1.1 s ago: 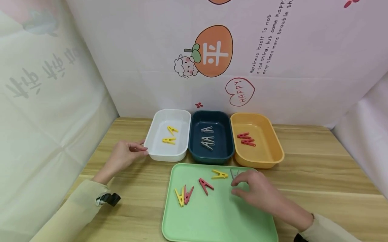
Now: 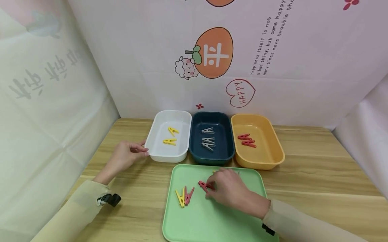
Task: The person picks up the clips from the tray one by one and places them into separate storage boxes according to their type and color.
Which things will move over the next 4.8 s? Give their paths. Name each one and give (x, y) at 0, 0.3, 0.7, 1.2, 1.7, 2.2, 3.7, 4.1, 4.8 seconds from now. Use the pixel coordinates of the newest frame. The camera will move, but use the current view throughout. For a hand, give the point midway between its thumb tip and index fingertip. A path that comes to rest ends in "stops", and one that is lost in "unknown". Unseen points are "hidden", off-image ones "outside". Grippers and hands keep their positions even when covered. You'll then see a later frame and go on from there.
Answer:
red clothespin: (204, 186) (212, 195) (218, 199) (225, 202) (231, 202) (234, 202) (238, 202) (233, 203) (223, 198)
right hand: (210, 193) (219, 199) (227, 203) (234, 206) (241, 205) (244, 207) (246, 203) (240, 205) (230, 199)

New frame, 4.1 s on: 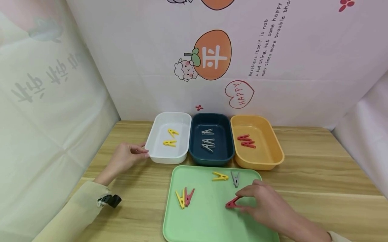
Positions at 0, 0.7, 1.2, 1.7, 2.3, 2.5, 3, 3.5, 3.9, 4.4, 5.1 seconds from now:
red clothespin: (233, 203) (222, 198) (219, 178) (222, 156) (239, 132) (241, 128) (245, 124) (247, 123) (246, 124) (244, 125) (241, 128)
right hand: (240, 205) (230, 200) (227, 178) (233, 154) (248, 131) (251, 127) (255, 123) (256, 122) (255, 123) (252, 124) (254, 127)

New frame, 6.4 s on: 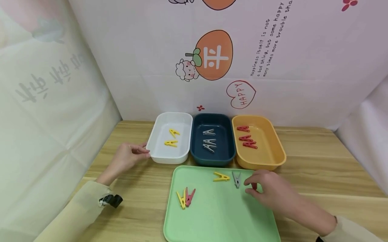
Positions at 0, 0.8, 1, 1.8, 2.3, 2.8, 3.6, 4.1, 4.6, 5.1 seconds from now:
gray clothespin: (236, 179) (236, 182) (238, 193) (231, 204) (234, 204) (237, 201) (240, 199) (241, 199) (243, 199) (243, 203)
right hand: (248, 190) (242, 187) (242, 192) (237, 202) (242, 204) (246, 204) (249, 202) (250, 203) stops

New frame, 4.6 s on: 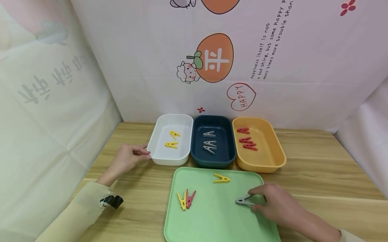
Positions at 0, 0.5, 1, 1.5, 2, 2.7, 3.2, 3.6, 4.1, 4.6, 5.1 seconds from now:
gray clothespin: (243, 201) (244, 205) (241, 202) (238, 193) (231, 187) (223, 166) (217, 151) (215, 138) (213, 134) (213, 132) (212, 131)
right hand: (253, 204) (252, 206) (249, 203) (244, 194) (237, 188) (231, 166) (228, 149) (227, 138) (224, 134) (223, 131) (220, 130)

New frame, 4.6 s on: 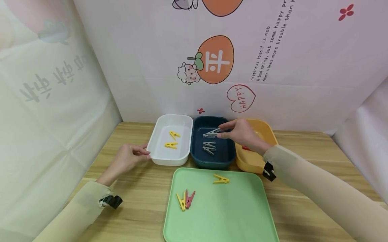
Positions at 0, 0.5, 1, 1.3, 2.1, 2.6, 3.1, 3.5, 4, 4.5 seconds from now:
right hand: (223, 132) (220, 131) (217, 130) (216, 130) (214, 129) (218, 135) (220, 170) (227, 187) (227, 189) (228, 192)

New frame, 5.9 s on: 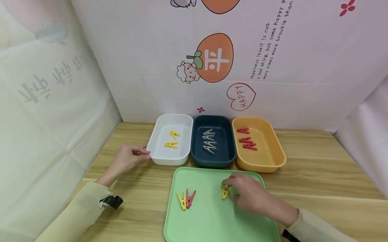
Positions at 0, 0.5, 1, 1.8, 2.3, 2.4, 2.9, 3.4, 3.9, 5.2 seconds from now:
yellow clothespin: (226, 192) (229, 196) (231, 195) (239, 196) (242, 196) (242, 196) (243, 195) (244, 198) (243, 200) (228, 178)
right hand: (231, 194) (233, 199) (239, 200) (248, 199) (252, 200) (252, 200) (253, 198) (253, 199) (251, 202) (236, 179)

